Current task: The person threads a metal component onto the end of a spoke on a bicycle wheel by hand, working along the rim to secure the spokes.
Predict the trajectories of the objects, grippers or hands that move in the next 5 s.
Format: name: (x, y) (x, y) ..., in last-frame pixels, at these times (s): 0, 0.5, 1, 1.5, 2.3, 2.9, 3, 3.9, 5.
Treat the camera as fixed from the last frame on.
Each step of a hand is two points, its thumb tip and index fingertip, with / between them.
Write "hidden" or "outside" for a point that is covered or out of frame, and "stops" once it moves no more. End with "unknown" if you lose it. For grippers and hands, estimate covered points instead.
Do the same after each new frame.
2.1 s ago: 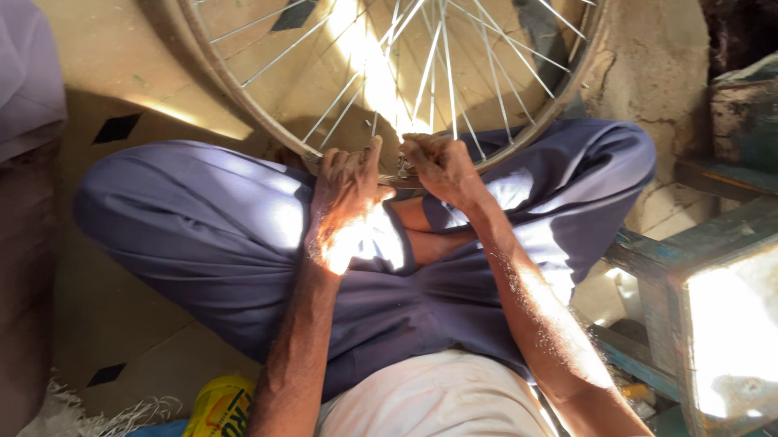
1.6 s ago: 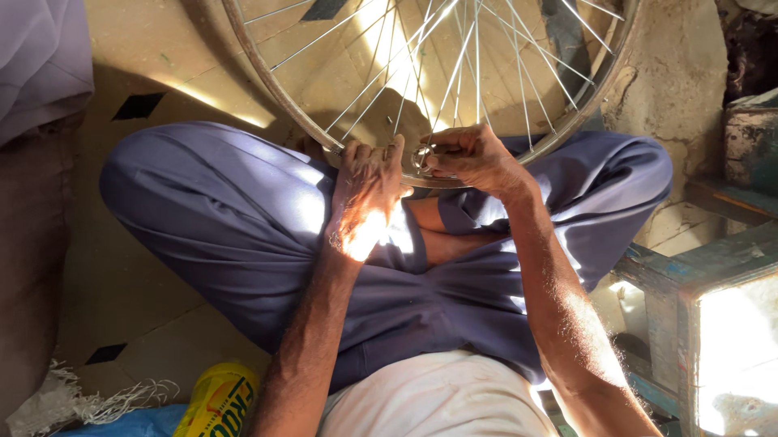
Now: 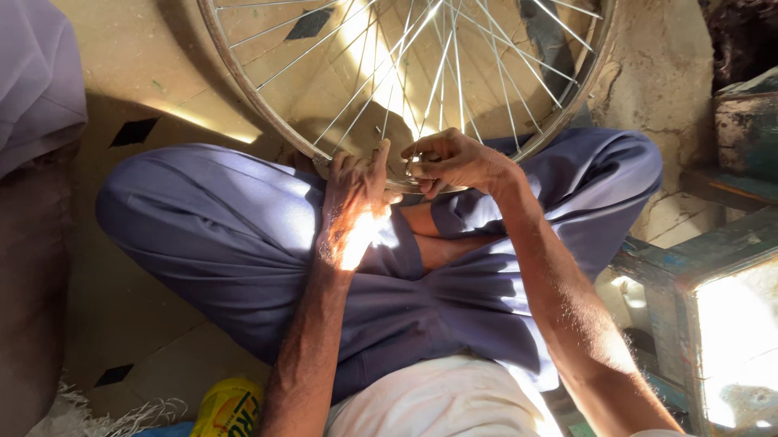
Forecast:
spoked bicycle wheel: (432, 18) (426, 23) (423, 24) (427, 15) (427, 7) (423, 18) (423, 17) outside outside
ring-shaped metal spoke wrench: (415, 166) (405, 155) (415, 161) (418, 161) (411, 166) (410, 164) (411, 161) (415, 158) (492, 140)
left hand: (399, 199)/(383, 139) (399, 195)/(384, 139) (404, 195)/(385, 140) (404, 196)/(384, 138) (396, 189)/(383, 149) (394, 182)/(376, 150) (393, 183)/(378, 152) (400, 194)/(386, 155) (409, 163)/(408, 139)
right hand: (411, 167)/(405, 157) (389, 151)/(402, 115) (401, 163)/(411, 143) (413, 170)/(402, 149) (394, 156)/(400, 148) (402, 169)/(395, 156) (402, 168)/(400, 162) (416, 149)/(409, 137) (508, 133)/(499, 123)

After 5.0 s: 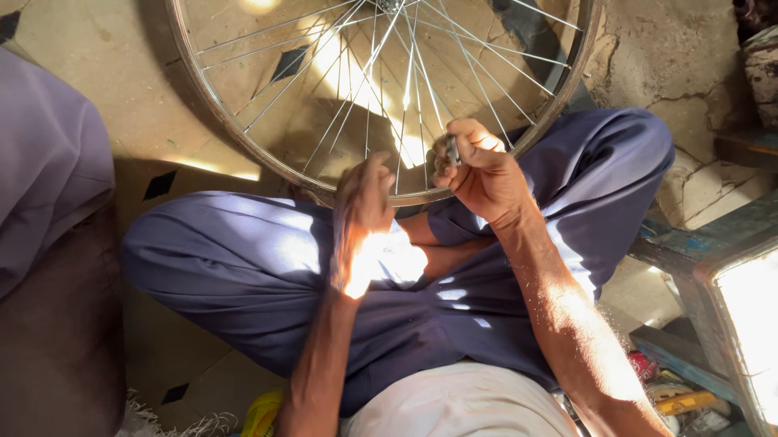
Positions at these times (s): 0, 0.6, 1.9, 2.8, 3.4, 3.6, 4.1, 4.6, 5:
spoked bicycle wheel: (389, 18) outside (373, 9) (343, 23) (348, 26) (348, 31) (351, 28) (347, 28) (353, 32)
ring-shaped metal spoke wrench: (452, 151) hidden (381, 149) (353, 174) (354, 176) (357, 176) (354, 179) (363, 182) hidden
left hand: (386, 184)/(379, 162) (380, 201)/(382, 197) (377, 199)/(371, 194) (366, 199)/(364, 187) (364, 197)/(363, 187) (364, 197)/(363, 186) (366, 198)/(366, 186) (365, 197)/(370, 187) (362, 201)/(362, 187)
right hand: (466, 140)/(455, 134) (379, 194)/(374, 183) (371, 156)/(364, 143) (365, 184)/(345, 171) (374, 171)/(349, 182) (375, 176)/(349, 177) (351, 183)/(347, 175) (360, 193)/(366, 186) (353, 191)/(355, 180)

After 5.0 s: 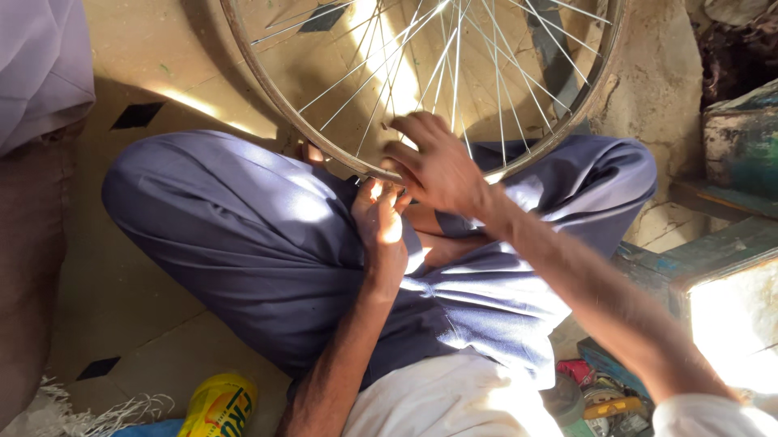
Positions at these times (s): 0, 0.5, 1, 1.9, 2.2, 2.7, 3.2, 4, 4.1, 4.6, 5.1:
spoked bicycle wheel: (440, 15) outside outside outside outside outside outside outside outside outside outside
ring-shaped metal spoke wrench: hidden hidden hidden (470, 151) (466, 151) (462, 153) (460, 156) (456, 166) (454, 168) (472, 167) (473, 168)
left hand: (391, 186)/(391, 172) (397, 192)/(395, 179) (379, 170)/(394, 152) (388, 184)/(389, 174) (386, 181)/(389, 174) (389, 180)/(391, 173) stops
right hand: (392, 173)/(398, 162) (431, 205)/(439, 212) (426, 207)/(427, 207) (497, 143)/(470, 149) (492, 144)/(464, 149) (488, 146)/(459, 150) (491, 146)/(456, 152) (456, 189)/(461, 172) (456, 192)/(461, 171) (474, 189)/(493, 154) (476, 189)/(496, 155)

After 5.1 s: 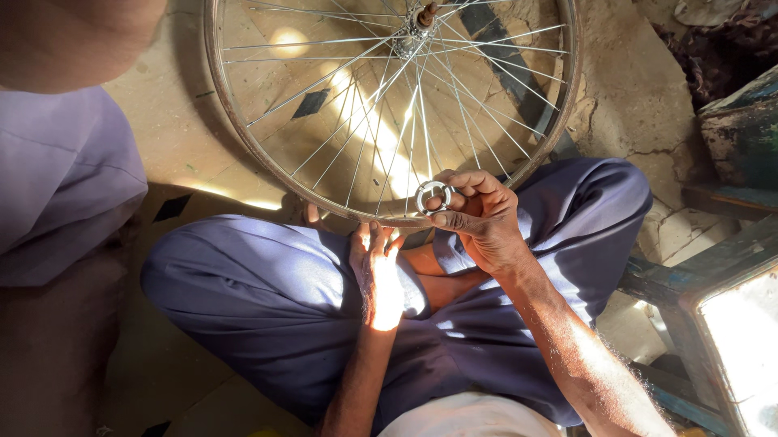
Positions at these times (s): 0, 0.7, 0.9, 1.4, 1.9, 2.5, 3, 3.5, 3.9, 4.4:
spoked bicycle wheel: (408, 46) (409, 48) (408, 46) (410, 42) (397, 41) (383, 41) (387, 39) (390, 38) (389, 42) (385, 44)
ring-shaped metal spoke wrench: (433, 198) (428, 198) (426, 198) (423, 198) (396, 192) (381, 185) (382, 188) (379, 194) (373, 197) (383, 202)
right hand: (441, 217)/(450, 182) (439, 215)/(443, 180) (438, 213)/(440, 180) (438, 213)/(441, 182) (405, 191)/(380, 191) (379, 183)/(375, 185) (396, 183)/(379, 187) (389, 185)/(368, 198) (393, 192)/(375, 203) (383, 196)/(372, 198)

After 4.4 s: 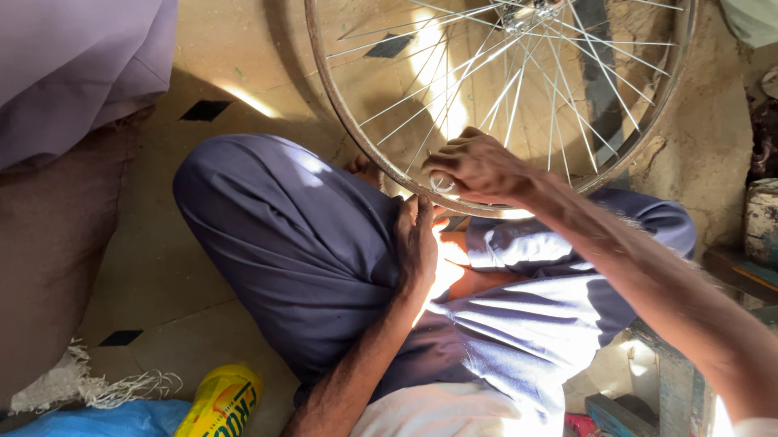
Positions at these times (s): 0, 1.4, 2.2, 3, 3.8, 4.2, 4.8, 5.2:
spoked bicycle wheel: (520, 24) (529, 22) (539, 39) (536, 43) (535, 35) (530, 31) stops
ring-shaped metal spoke wrench: (442, 181) hidden (538, 205) (489, 195) (462, 167) (452, 164) stops
left hand: (423, 195)/(433, 188) (423, 203)/(420, 193) (439, 162)/(444, 158) (443, 165)/(434, 164) (442, 161)/(444, 147) stops
right hand: (445, 175)/(432, 173) (453, 193)/(447, 185) (550, 201)/(542, 188) (479, 195)/(479, 195) (476, 182)/(462, 153) (482, 179)/(457, 149) (462, 171)/(460, 165) (468, 164)/(469, 153)

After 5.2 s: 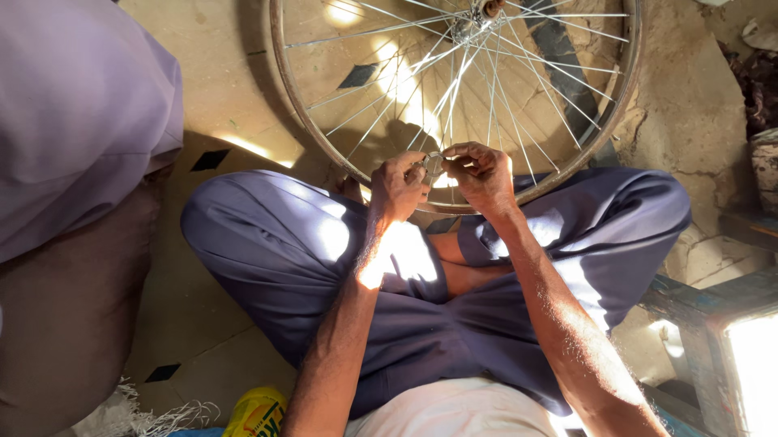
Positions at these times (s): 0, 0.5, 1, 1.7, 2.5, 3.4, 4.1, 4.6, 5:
spoked bicycle wheel: (472, 30) (474, 26) (472, 25) (485, 24) (499, 31) (512, 28) (516, 26) (492, 18) (498, 18)
ring-shaped metal spoke wrench: (434, 165) (431, 174) (432, 182) (435, 182) (425, 187) hidden hidden (431, 190) hidden
left hand: (421, 168)/(424, 154) (415, 181)/(416, 164) (413, 198)/(410, 185) (414, 211)/(416, 192) (424, 207)/(423, 174) (514, 88)/(514, 94) (436, 154)/(434, 140) (424, 202)/(418, 153) (423, 202)/(417, 155)
right hand: (445, 165)/(445, 155) (442, 169)/(439, 160) (433, 179)/(433, 164) (434, 183)/(433, 170) (419, 191)/(449, 153) (444, 203)/(449, 184) (438, 189)/(433, 174) (431, 177)/(430, 177) (425, 177)/(439, 148)

